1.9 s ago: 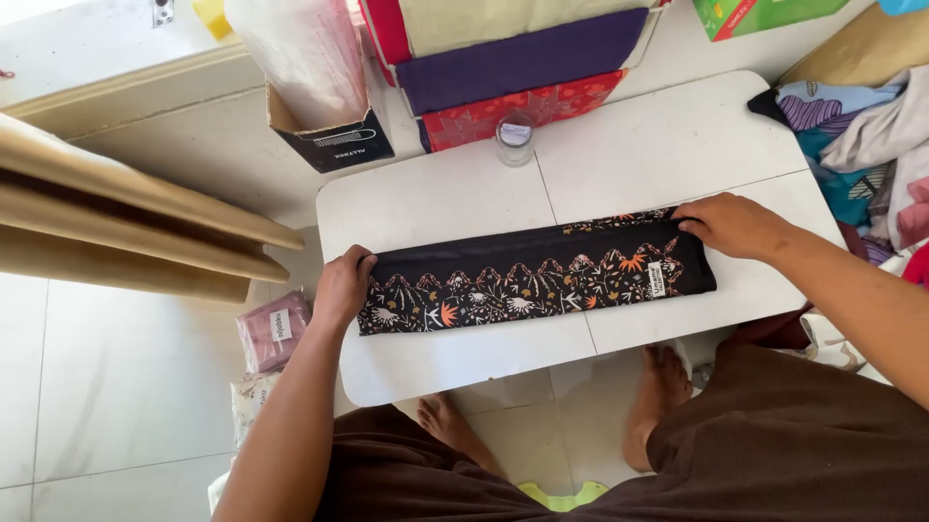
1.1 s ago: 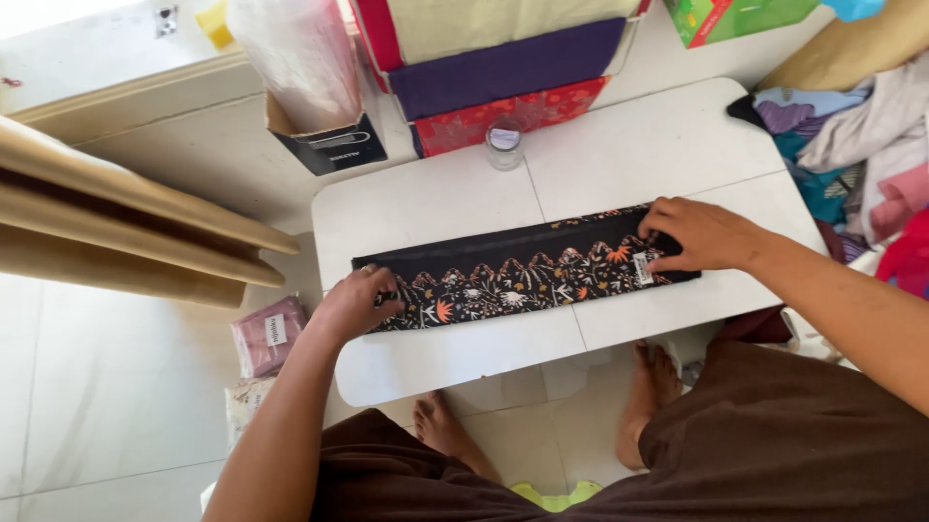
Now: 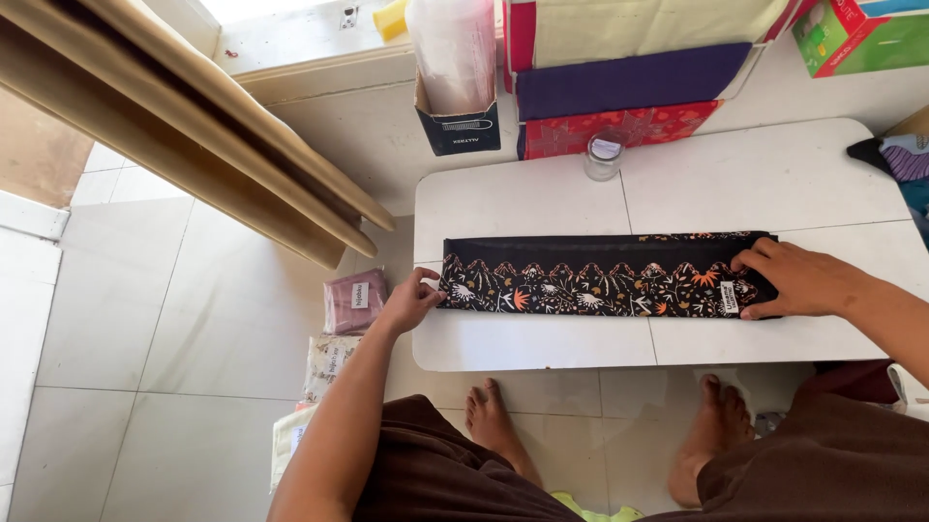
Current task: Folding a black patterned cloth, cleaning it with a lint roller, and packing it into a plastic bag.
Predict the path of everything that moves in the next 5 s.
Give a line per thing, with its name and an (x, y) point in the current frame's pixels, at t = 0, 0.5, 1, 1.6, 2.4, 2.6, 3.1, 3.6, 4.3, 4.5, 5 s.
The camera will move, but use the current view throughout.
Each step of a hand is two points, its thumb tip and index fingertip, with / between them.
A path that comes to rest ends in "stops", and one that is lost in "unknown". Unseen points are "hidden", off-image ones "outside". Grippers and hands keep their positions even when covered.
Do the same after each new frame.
blue-handled lint roller: (897, 6) (897, 6) (897, 6) (748, 89) (810, 272) (713, 262) (786, 269) (571, 283) (508, 277) (489, 277) (448, 285)
left hand: (444, 292)/(436, 283) (449, 291)/(461, 271) (458, 302)/(453, 273) (461, 308)/(469, 279) (470, 307)/(467, 277) (463, 301)/(463, 271) (451, 316)/(463, 277) (439, 281)/(453, 272) (443, 306)/(452, 262) (430, 284)/(445, 249) (414, 284)/(428, 250)
right hand: (743, 318)/(733, 273) (736, 318)/(729, 273) (874, 62)/outside (795, 145)/(789, 104) (851, 280)/(815, 261) (755, 278)/(722, 254) (840, 279)/(806, 259) (608, 291)/(597, 268) (550, 271)/(538, 264) (537, 267)/(528, 260) (484, 286)/(473, 275)

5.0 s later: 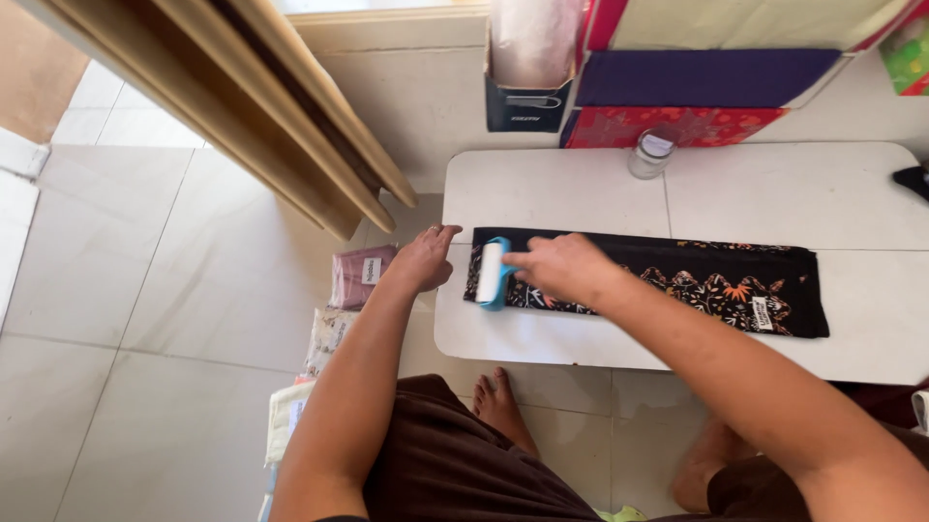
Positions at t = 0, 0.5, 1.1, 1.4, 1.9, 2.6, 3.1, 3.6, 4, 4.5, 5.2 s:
blue-handled lint roller: (498, 271) (508, 263) (540, 262) (667, 258) (812, 234) (877, 295) (734, 300) (522, 276) (535, 276) (847, 295) outside
left hand: (439, 265)/(455, 232) (445, 270)/(457, 233) (478, 293)/(489, 249) (476, 296)/(481, 251) (472, 260)/(495, 245) (490, 295)/(502, 256) (481, 292)/(494, 258) (462, 268)/(478, 244) (472, 285)/(485, 255) (473, 293)/(490, 257) (486, 282)/(491, 247)
right hand: (519, 275)/(507, 262) (531, 262)/(518, 252) (566, 257)/(546, 248) (689, 256)/(668, 247) (824, 243)/(794, 222) (900, 305)/(861, 282) (751, 308)/(722, 291) (536, 287)/(517, 269) (553, 285)/(532, 268) (874, 303)/(833, 279) outside

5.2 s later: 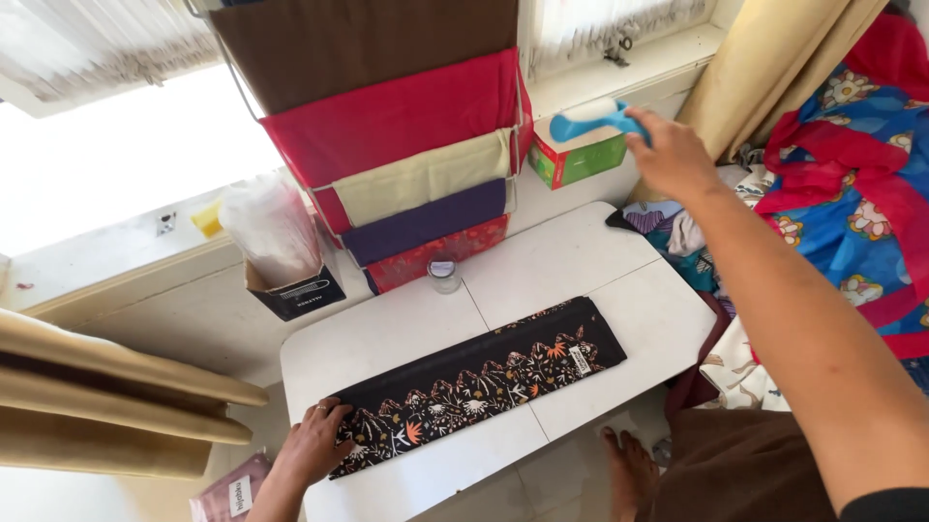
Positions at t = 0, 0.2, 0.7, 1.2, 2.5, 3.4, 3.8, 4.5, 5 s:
black patterned cloth: (473, 386) (473, 386) (477, 378) (479, 384) (473, 360) (433, 382) (427, 380) (436, 387) (436, 387)
blue-handled lint roller: (595, 122) (582, 140) (563, 155) (563, 155) (563, 155) (563, 155) (563, 155) (563, 155) (565, 100)
left hand: (355, 445)/(349, 407) (352, 442)/(347, 405) (344, 421)/(347, 389) (344, 402)/(348, 392) (473, 324)/(482, 311) (360, 396)/(353, 393) (408, 388)/(391, 361) (363, 438)/(364, 397) (370, 413)/(362, 383)
right hand: (626, 136)/(623, 114) (602, 144)/(606, 128) (576, 325)/(556, 288) (577, 324)/(578, 303) (533, 283)/(531, 275) (477, 357)/(460, 332) (472, 392)/(444, 350) (529, 163)/(556, 143) (613, 127)/(609, 137)

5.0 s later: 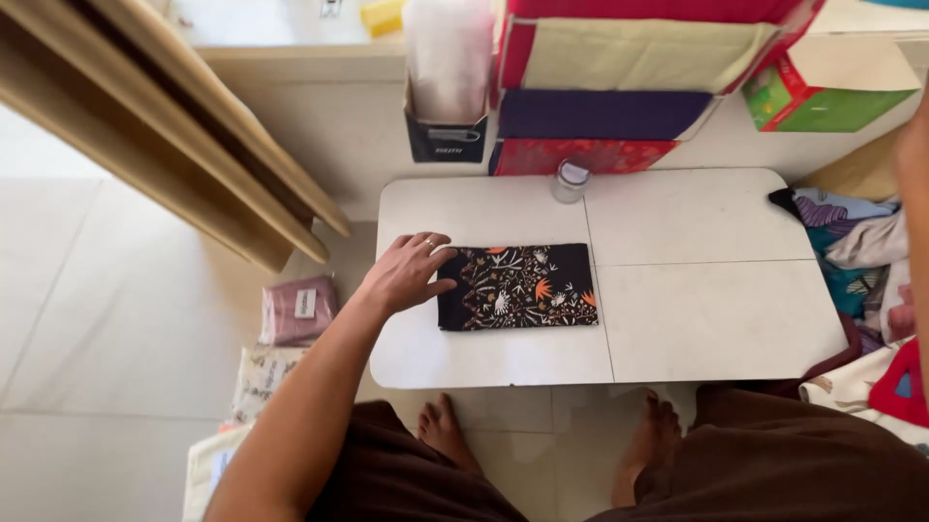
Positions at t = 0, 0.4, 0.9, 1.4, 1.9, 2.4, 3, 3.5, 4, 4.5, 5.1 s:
blue-handled lint roller: (900, 3) (530, 266) (615, 269) (537, 282) (455, 276) (529, 272) (463, 289) (445, 289) (558, 293) (591, 278) (491, 265)
left hand: (454, 282)/(454, 251) (460, 317)/(465, 269) (454, 326)/(462, 272) (445, 314)/(449, 265) (436, 315)/(440, 262) (435, 306)/(442, 264) (412, 281)/(428, 249) (407, 282)/(426, 249) (450, 312)/(456, 287) (452, 310)/(454, 278) (447, 318)/(447, 263)
right hand: (920, 71)/(886, 86) (562, 272)/(540, 254) (627, 269)/(623, 261) (560, 287)/(546, 274) (476, 278)/(464, 267) (545, 270)/(537, 262) (474, 288)/(467, 277) (464, 287)/(454, 277) (574, 290)/(563, 280) (609, 278)/(601, 268) (503, 266)/(493, 256)

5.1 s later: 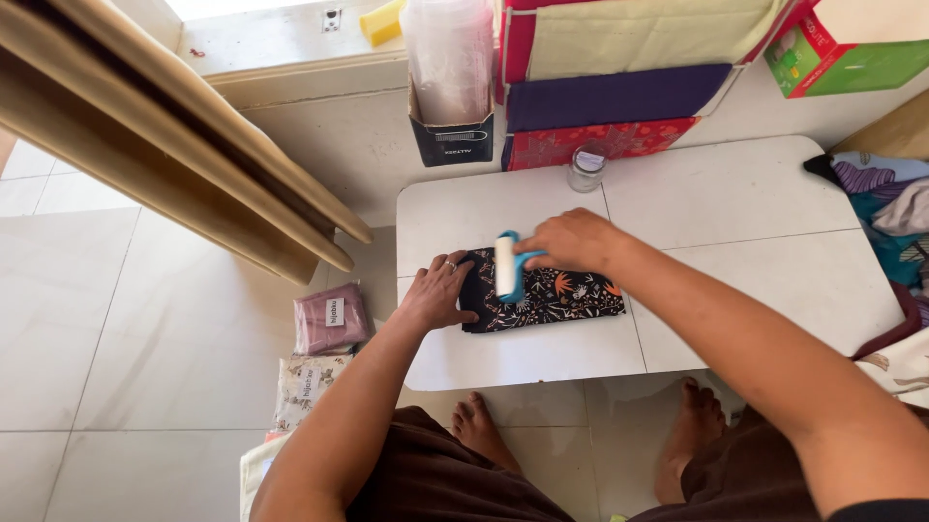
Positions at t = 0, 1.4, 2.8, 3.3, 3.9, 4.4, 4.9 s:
blue-handled lint roller: (512, 265) (495, 272) (586, 296) (481, 300) (604, 269) (574, 263) (776, 108)
left hand: (475, 320)/(469, 265) (468, 319)/(465, 262) (473, 319)/(471, 262) (467, 292)/(472, 264) (474, 317)/(481, 276) (474, 319)/(480, 267) (482, 295)/(482, 262)
right hand: (525, 264)/(515, 255) (511, 270)/(501, 262) (603, 296)/(594, 286) (499, 296)/(487, 288) (623, 266)/(609, 257) (590, 254)/(577, 250) (814, 143)/(812, 100)

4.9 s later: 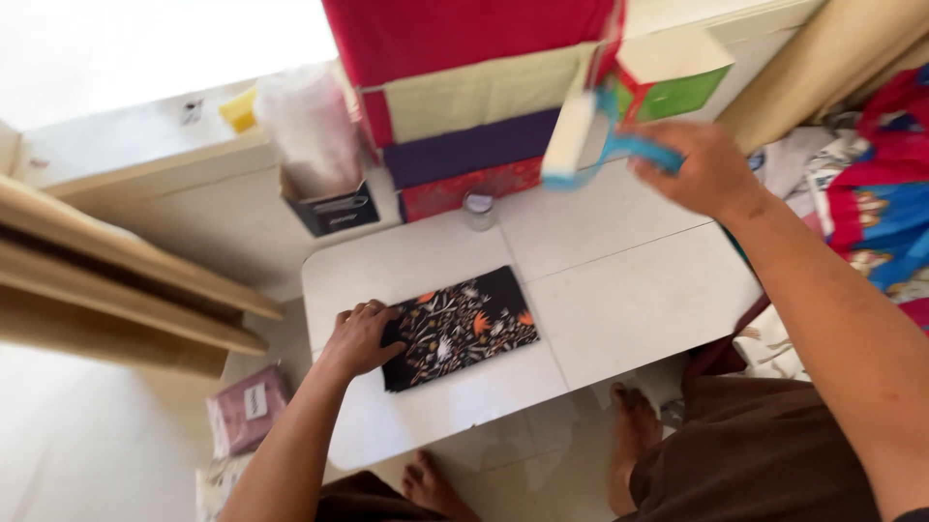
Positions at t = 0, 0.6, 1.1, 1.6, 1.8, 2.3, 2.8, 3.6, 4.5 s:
black patterned cloth: (457, 328) (456, 329) (458, 332) (478, 336) (490, 351) (464, 267) (485, 304) (484, 306) (485, 312)
blue-handled lint roller: (598, 141) (671, 65) (690, 77) (690, 77) (690, 77) (690, 77) (690, 77) (568, 101) (530, 264)
left hand: (401, 347)/(396, 314) (405, 342)/(400, 303) (404, 341)/(401, 316) (440, 341)/(457, 318) (447, 350)/(466, 327) (385, 305)/(388, 283) (428, 331)/(417, 321) (423, 345)/(425, 311) (428, 350)/(429, 309)
right hand: (636, 165)/(624, 130) (693, 73)/(715, 49) (525, 294)/(499, 247) (508, 341)/(472, 286) (519, 337)/(493, 304) (535, 261)/(523, 247) (551, 258)/(552, 243) (577, 160)/(563, 126) (556, 261)/(540, 252)

